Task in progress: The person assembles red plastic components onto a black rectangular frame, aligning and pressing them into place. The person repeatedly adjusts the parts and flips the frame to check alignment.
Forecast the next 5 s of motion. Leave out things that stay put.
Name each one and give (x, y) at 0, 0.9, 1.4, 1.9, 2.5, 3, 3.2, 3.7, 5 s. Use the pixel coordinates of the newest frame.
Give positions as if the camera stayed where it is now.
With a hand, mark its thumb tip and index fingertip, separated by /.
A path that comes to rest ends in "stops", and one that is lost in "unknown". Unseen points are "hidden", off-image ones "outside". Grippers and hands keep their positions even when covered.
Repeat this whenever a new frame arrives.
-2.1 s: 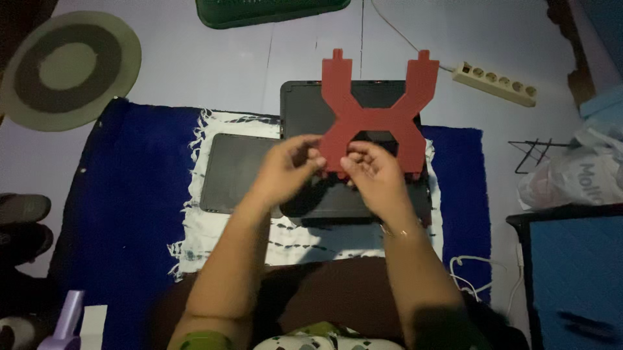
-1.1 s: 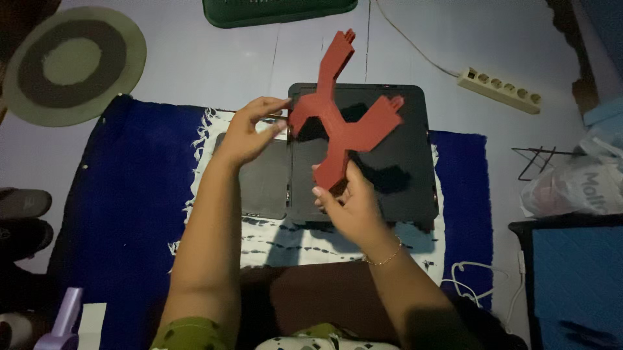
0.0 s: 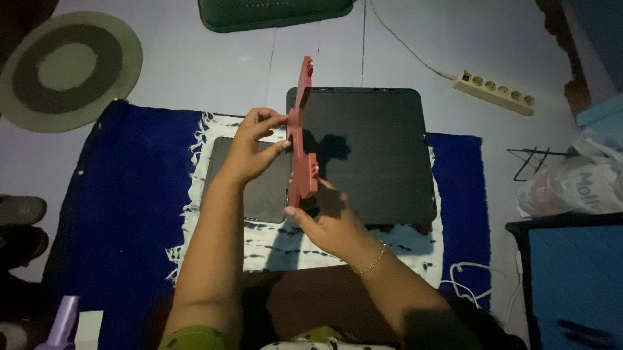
black and red tiered plastic rack: (358, 157) (358, 157) (358, 157) (358, 157) (358, 157) (362, 158) (361, 156) (367, 155) (282, 178)
red X-shaped plastic panel: (300, 144) (281, 140) (280, 137) (282, 137) (290, 137) (336, 146) (361, 142) (402, 143) (409, 145)
left hand: (290, 148)/(289, 119) (287, 142)/(285, 119) (285, 142)/(282, 119) (286, 144)/(283, 117) (281, 144)/(283, 118) (296, 215)/(294, 184) (319, 228)/(307, 180) (360, 232)/(344, 191) (366, 229)/(347, 186)
right hand: (289, 210)/(296, 187) (282, 210)/(291, 188) (279, 210)/(290, 186) (280, 211)/(286, 192) (281, 206)/(290, 186) (309, 203)/(315, 187) (335, 199)/(337, 183) (365, 189)/(375, 180) (386, 176)/(389, 174)

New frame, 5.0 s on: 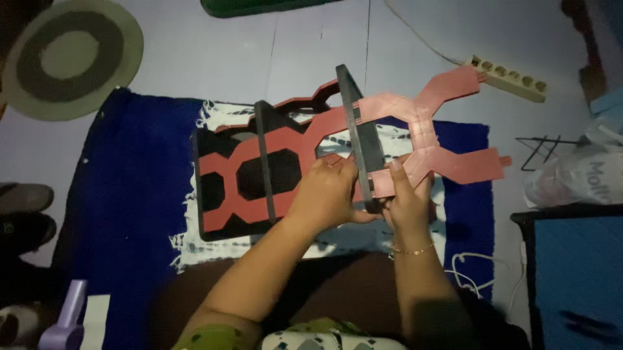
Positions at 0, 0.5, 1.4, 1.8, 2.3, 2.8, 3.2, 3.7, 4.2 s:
black and red tiered plastic rack: (284, 165) (279, 167) (276, 173) (275, 175) (282, 178) stops
red X-shaped plastic panel: (422, 132) (416, 135) (404, 181) (403, 192) (407, 200) stops
left hand: (371, 220)/(353, 175) (372, 219)/(352, 169) (356, 180)/(338, 149) (359, 190)/(347, 148) (366, 195)/(358, 153) (369, 198)/(364, 156) (369, 198)/(364, 157) (349, 248)/(353, 204) (354, 245)/(352, 223)
right hand: (394, 165)/(397, 163) (389, 169)/(393, 165) (384, 195)/(375, 202) (397, 239)/(397, 236) (377, 186)/(384, 160) (379, 187)/(384, 160) (375, 186)/(380, 160) (380, 251)/(379, 213) (381, 245)/(378, 218)

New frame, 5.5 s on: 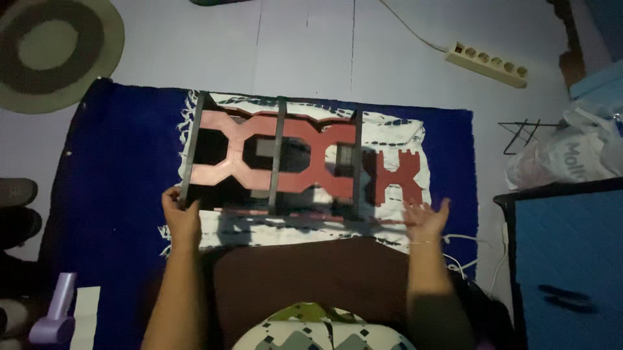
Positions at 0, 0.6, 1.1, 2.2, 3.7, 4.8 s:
black and red tiered plastic rack: (276, 157) (275, 167) (276, 170) (252, 155) (260, 157) (269, 160)
red X-shaped plastic panel: (398, 177) (394, 177) (396, 182) (404, 158) (387, 160) (390, 168)
left hand: (200, 200)/(183, 189) (197, 204)/(197, 197) (200, 215)/(169, 183) (332, 198)/(327, 170) (333, 204)/(333, 179) (363, 158)/(347, 115)
right hand: (444, 198)/(417, 200) (365, 187)/(382, 178) (379, 179)/(384, 174) (377, 209)/(366, 177) (356, 205)/(353, 180) (362, 152)/(361, 125)

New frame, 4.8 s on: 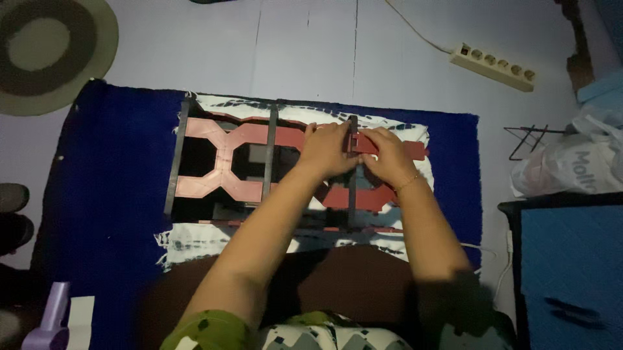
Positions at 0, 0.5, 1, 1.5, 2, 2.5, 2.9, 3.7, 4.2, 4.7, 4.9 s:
black and red tiered plastic rack: (267, 163) (266, 163) (269, 166) (270, 169) (270, 170) (267, 170) (280, 144) (267, 163) stops
red X-shaped plastic panel: (389, 172) (389, 175) (393, 177) (393, 178) (394, 178) (394, 180) (409, 173) (385, 221) stops
red X-shaped plastic panel: (371, 169) (371, 169) (371, 169) (371, 169) (371, 169) (371, 169) (371, 169) (371, 169) (389, 183) (404, 179) (426, 168)
left hand: (362, 163)/(347, 118) (360, 163)/(347, 119) (364, 168)/(351, 121) (365, 169)/(352, 122) (361, 168)/(353, 123) (204, 100)/(168, 91) (179, 122)/(164, 117) (178, 223)/(164, 218) (143, 220)/(129, 187) (143, 206)/(125, 181) (172, 199)/(162, 175)
right hand: (361, 156)/(360, 129) (363, 157)/(364, 133) (365, 158)/(366, 135) (362, 164)/(362, 138) (369, 163)/(372, 141) (367, 166)/(373, 143) (387, 174)/(392, 153) (356, 237)/(360, 225) (396, 198)/(414, 192) (422, 190)/(431, 184) (446, 180)/(457, 170)

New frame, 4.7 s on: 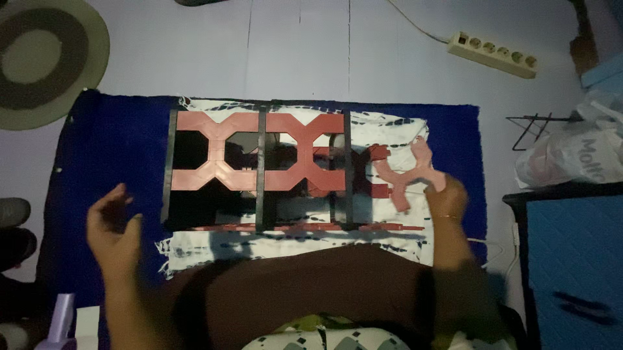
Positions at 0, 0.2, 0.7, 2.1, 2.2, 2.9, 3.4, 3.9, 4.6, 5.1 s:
red X-shaped plastic panel: (410, 176) (433, 165) (405, 170) (397, 152) (397, 151) (396, 152) (398, 153) (394, 154) (395, 154) (399, 166)
left hand: (142, 218)/(122, 194) (170, 211)/(158, 188) (329, 174)/(329, 145) (343, 198)/(345, 170) (342, 197)/(345, 169) (342, 197)/(344, 169) (340, 197)/(344, 170) (344, 197)/(346, 168) (345, 136)/(333, 113) (348, 147)/(342, 122)
right hand: (430, 186)/(439, 179) (454, 175)/(466, 165) (443, 166)/(457, 138) (381, 169)/(376, 170) (380, 169)/(375, 171) (378, 170)/(372, 171) (376, 173)/(376, 168) (387, 177)/(379, 183) (362, 139)/(366, 111) (369, 151)/(372, 124)

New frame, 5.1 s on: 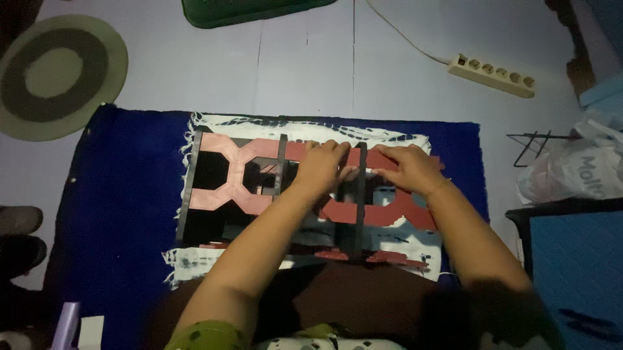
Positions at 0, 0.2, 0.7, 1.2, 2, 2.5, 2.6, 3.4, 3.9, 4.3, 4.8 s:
black and red tiered plastic rack: (275, 192) (275, 193) (276, 195) (276, 189) (278, 188) (276, 187) (273, 185) (365, 150) (362, 156) (363, 159) (360, 171)
red X-shaped plastic panel: (380, 186) (380, 186) (380, 186) (380, 186) (380, 186) (380, 186) (380, 186) (497, 114) (466, 111) (466, 109) (459, 124)
red X-shaped plastic panel: (394, 260) (394, 260) (394, 260) (394, 260) (394, 260) (394, 260) (394, 260) (456, 233) (394, 222) (394, 233) (387, 249)
red X-shaped plastic panel: (403, 189) (402, 186) (401, 185) (401, 181) (404, 181) (402, 181) (403, 161) (349, 87) (289, 93) (289, 98) (286, 113)
left hand: (353, 169)/(347, 145) (354, 168)/(346, 146) (350, 164)/(347, 135) (343, 217)/(350, 195) (346, 217)/(353, 194) (352, 218)/(354, 191) (352, 205)/(356, 177) (302, 183)/(309, 148) (284, 155)/(282, 143) (336, 250)/(327, 216) (328, 236)/(320, 233)
right hand: (374, 173)/(376, 147) (374, 171)/(376, 147) (371, 169)/(375, 136) (376, 225)/(374, 196) (373, 221)/(372, 198) (392, 226)/(405, 192) (430, 218)/(447, 192) (469, 207)/(490, 181) (413, 223)/(417, 199) (416, 228)/(416, 215) (411, 240)/(418, 224)

